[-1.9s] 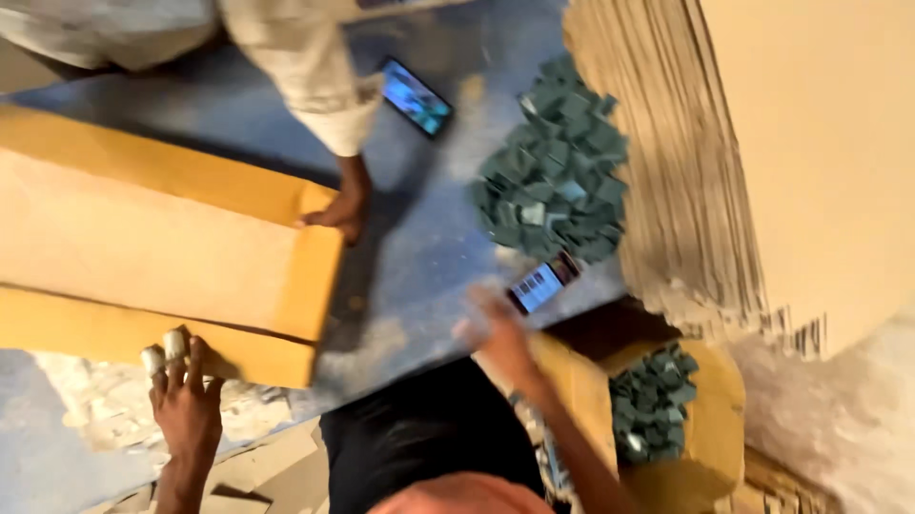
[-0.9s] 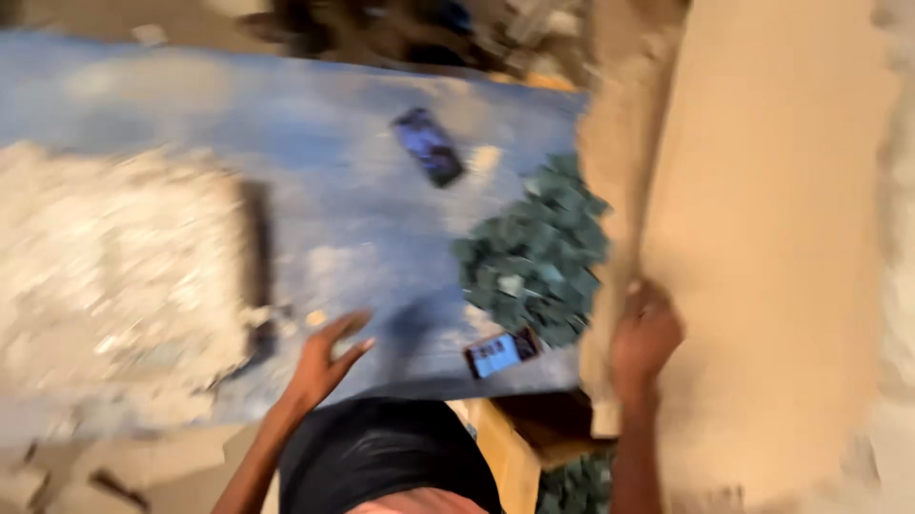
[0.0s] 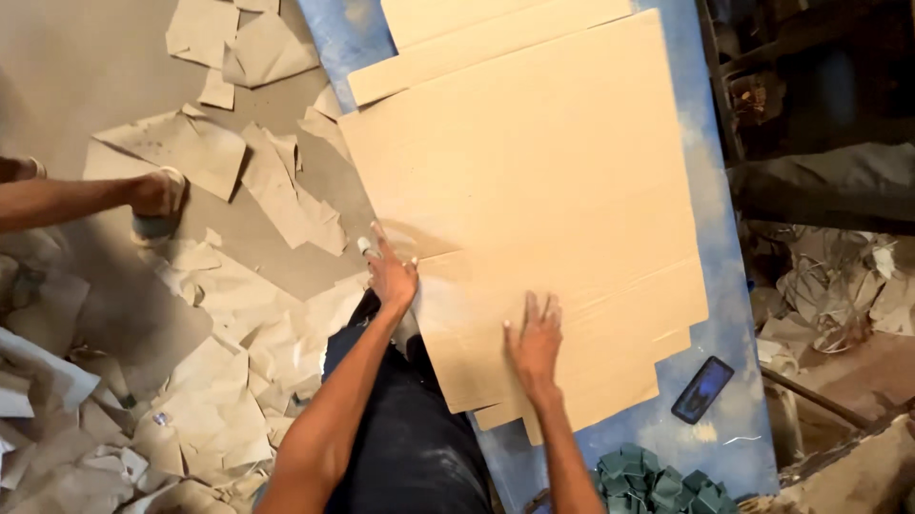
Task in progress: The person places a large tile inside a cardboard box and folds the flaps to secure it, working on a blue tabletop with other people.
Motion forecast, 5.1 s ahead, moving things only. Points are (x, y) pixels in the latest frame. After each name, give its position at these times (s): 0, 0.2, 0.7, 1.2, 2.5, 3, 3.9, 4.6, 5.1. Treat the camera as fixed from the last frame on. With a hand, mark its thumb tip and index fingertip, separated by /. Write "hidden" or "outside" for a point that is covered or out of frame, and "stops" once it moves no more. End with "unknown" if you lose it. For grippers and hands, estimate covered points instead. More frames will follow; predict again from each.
yellow cardboard tile box: (529, 214) (524, 204) (527, 191) (501, 203) (558, 222) (549, 227) stops
dark green corner protector: hidden hidden hidden hidden (612, 508) (550, 508) outside (473, 440) (399, 107)
dark green corner protector: hidden hidden hidden hidden hidden hidden (602, 508) (539, 467) (526, 404)
left hand: (413, 260)/(370, 225) (419, 263)/(397, 219) (518, 245)/(441, 226) (520, 249)/(457, 219) (447, 394)/(436, 353) (507, 511)/(509, 476) outside (484, 442)/(482, 425) (412, 112)/(397, 127)
right hand: (503, 322)/(530, 293) (504, 319)/(528, 287) (656, 260)/(692, 240) (598, 288)/(601, 256) (603, 513)/(613, 507) outside/(546, 511) (599, 506)/(603, 513) (541, 467)/(536, 457) (537, 405)/(527, 396)

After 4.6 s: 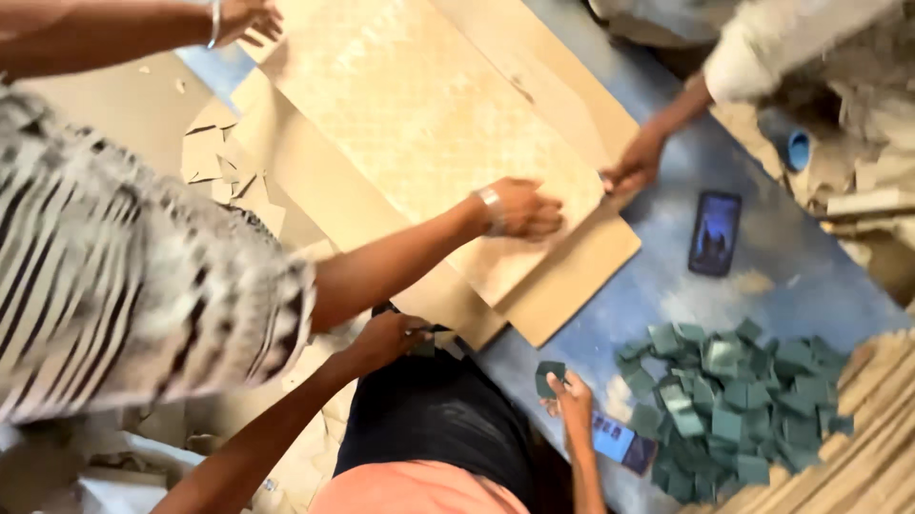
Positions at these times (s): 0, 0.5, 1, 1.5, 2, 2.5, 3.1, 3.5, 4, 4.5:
yellow cardboard tile box: (429, 150) (429, 150) (438, 146) (432, 140) (440, 150) (421, 146) (416, 151) (420, 130) (406, 120) (529, 97)
yellow cardboard tile box: outside outside outside outside outside outside outside outside outside (789, 411)
dark green corner protector: (422, 343) (253, 95) (278, 84) (273, 81) hidden hidden hidden hidden hidden hidden
dark green corner protector: (550, 378) (520, 326) (524, 339) (526, 334) hidden hidden hidden hidden hidden hidden
left hand: (428, 339)/(431, 330) (260, 93)/(263, 113) (270, 79)/(271, 87) (257, 68)/(251, 75) (285, 100)/(294, 59) (286, 75)/(269, 71) (293, 85)/(274, 89) (271, 55)/(267, 42) (368, 207)/(387, 173) (433, 208)/(461, 176)
right hand: (548, 376)/(547, 373) (527, 319)/(523, 320) (531, 333)/(532, 330) (528, 330)/(547, 325) (505, 315)/(529, 308) (495, 297)/(503, 298) (516, 310)/(499, 327) (501, 342)/(494, 323) (555, 360)/(563, 355) (618, 428)/(616, 418)

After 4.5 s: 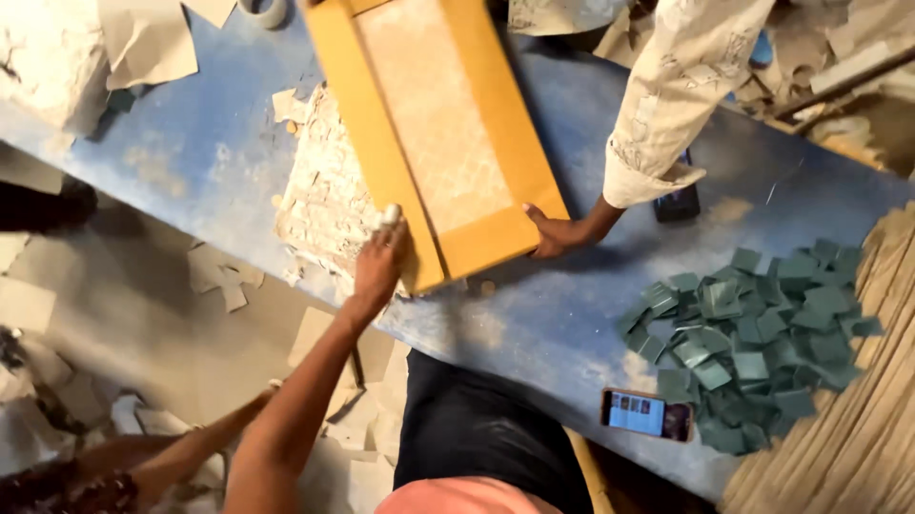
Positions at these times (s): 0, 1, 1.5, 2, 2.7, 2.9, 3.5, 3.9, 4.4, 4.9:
yellow cardboard tile box: (436, 121) outside hidden hidden hidden hidden hidden hidden hidden hidden
yellow cardboard tile box: (727, 351) (331, 149) (321, 198) (338, 194) (342, 224) (342, 200) (345, 208) (367, 196) (396, 190) (396, 190)
dark green corner protector: hidden hidden hidden hidden hidden hidden hidden hidden (636, 365) (543, 438)
left hand: (387, 256)/(400, 219) (317, 259)/(283, 242) (304, 294)/(257, 304) (333, 223)/(296, 255) (341, 223)/(297, 234) (337, 221)/(294, 230) (395, 339)/(373, 311) (434, 380)/(405, 350) (434, 387)/(407, 352) (523, 430)/(513, 391)
right hand: (645, 406)/(642, 395) (378, 315)/(378, 301) (365, 287)/(366, 254) (404, 250)/(403, 224) (422, 235)/(412, 216) (395, 273)/(378, 234) (441, 370)/(440, 341) (622, 393)/(623, 383) (633, 367)/(638, 359) (546, 430)/(550, 423)

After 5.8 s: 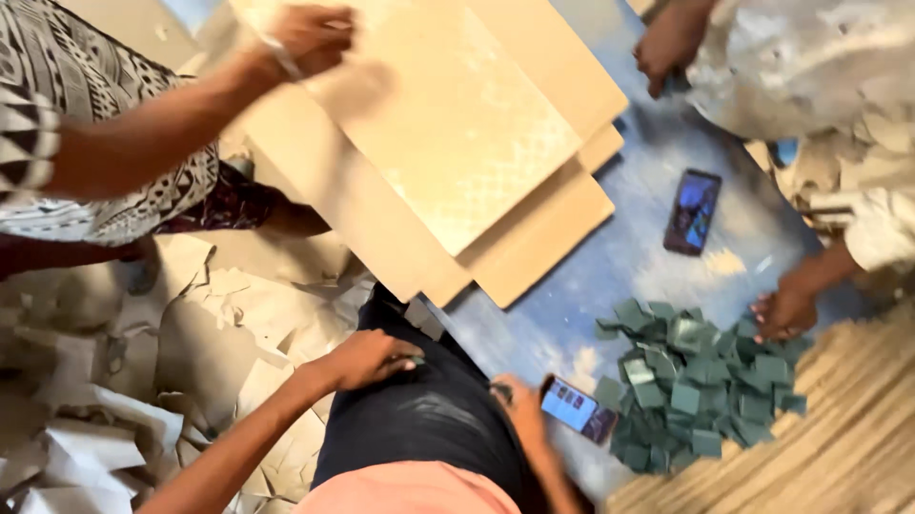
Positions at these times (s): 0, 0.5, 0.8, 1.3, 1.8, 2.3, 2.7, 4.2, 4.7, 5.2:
yellow cardboard tile box: (429, 121) (429, 121) (429, 121) (429, 121) (429, 121) (431, 109) (429, 114) (394, 89) (379, 47) (497, 59)
dark green corner protector: (412, 360) (238, 84) outside outside (244, 12) (248, 17) hidden hidden hidden hidden
dark green corner protector: (502, 391) (488, 286) (478, 277) (475, 280) (485, 286) (479, 279) hidden hidden hidden hidden
left hand: (409, 362)/(416, 351) (235, 73)/(233, 90) outside/(218, 5) outside/(231, 8) (245, 12)/(244, 28) (236, 11)/(212, 0) (243, 19)/(240, 10) (232, 23)/(270, 10) (369, 165)/(392, 159) (411, 151)/(430, 127)
right hand: (506, 384)/(507, 378) (481, 278)/(482, 283) (484, 274)/(484, 277) (480, 273)/(478, 278) (484, 288)/(491, 288) (478, 279)/(479, 280) (473, 272)/(490, 276) (459, 288)/(464, 273) (477, 256)/(469, 244) outside

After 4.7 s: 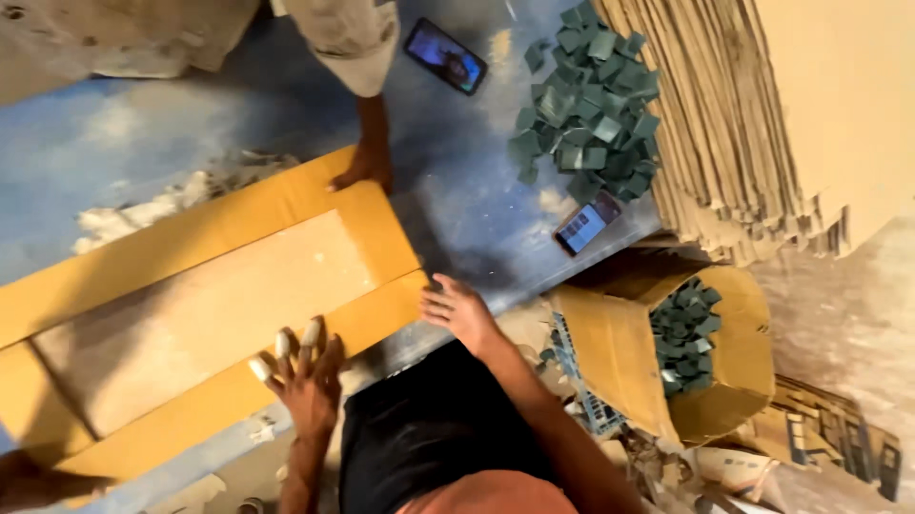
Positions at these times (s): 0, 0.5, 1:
yellow cardboard tile box: (200, 326) (253, 200) (228, 123)
left hand: (332, 362)/(333, 338) (332, 319)/(314, 295) (459, 337)/(435, 310)
right hand: (455, 280)/(437, 280) (767, 137)/(829, 110) (781, 123)/(815, 96)

